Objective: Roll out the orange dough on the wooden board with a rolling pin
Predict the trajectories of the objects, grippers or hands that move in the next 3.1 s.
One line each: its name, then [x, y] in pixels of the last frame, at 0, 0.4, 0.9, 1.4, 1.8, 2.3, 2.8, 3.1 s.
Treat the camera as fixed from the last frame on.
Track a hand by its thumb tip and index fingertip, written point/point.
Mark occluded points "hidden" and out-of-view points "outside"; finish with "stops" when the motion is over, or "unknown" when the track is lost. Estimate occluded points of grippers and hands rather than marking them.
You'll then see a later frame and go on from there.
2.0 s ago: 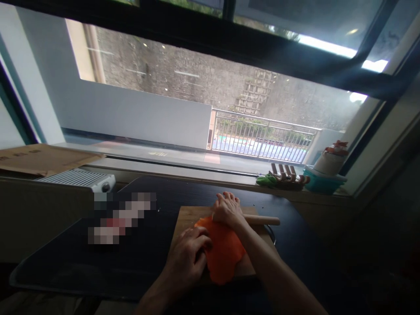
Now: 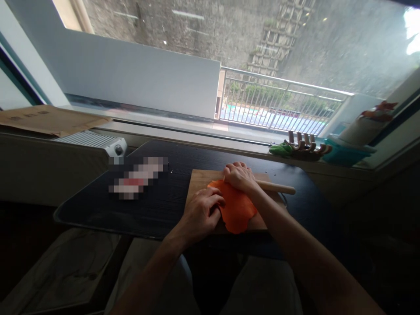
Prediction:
wooden rolling pin: [259, 184] [257, 181] [265, 185] [256, 191] [255, 193] [253, 192] [252, 189] [253, 193]
left hand: [218, 208]/[227, 206] [214, 209]/[226, 205] [210, 208]/[223, 205] [210, 207]/[222, 204] stops
right hand: [226, 168]/[226, 171] [228, 163]/[226, 166] [239, 164]/[239, 174] [227, 170]/[225, 173] [224, 173]/[222, 168] [223, 174]/[222, 173] [223, 169]/[222, 170] [222, 174]/[221, 176]

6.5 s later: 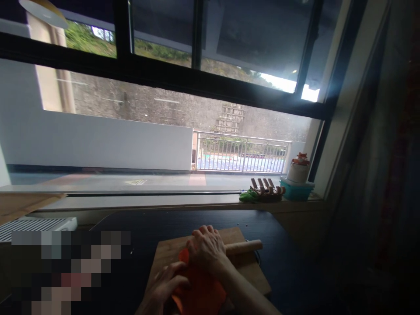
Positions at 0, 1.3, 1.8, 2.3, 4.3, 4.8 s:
wooden rolling pin: [226, 250] [225, 248] [225, 250] [225, 249] [225, 241] [233, 238]
right hand: [190, 241]/[192, 239] [189, 238]/[191, 238] [189, 243]/[191, 244] [188, 241]/[190, 242] [200, 222]/[201, 232] [211, 220]/[215, 232]

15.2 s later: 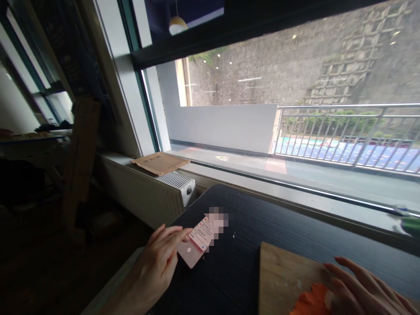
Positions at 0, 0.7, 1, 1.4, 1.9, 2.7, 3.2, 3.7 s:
orange dough sheet: [314, 305] [314, 305] [314, 305] outside outside outside outside outside
left hand: [174, 247]/[193, 231] [185, 263]/[207, 244] unknown

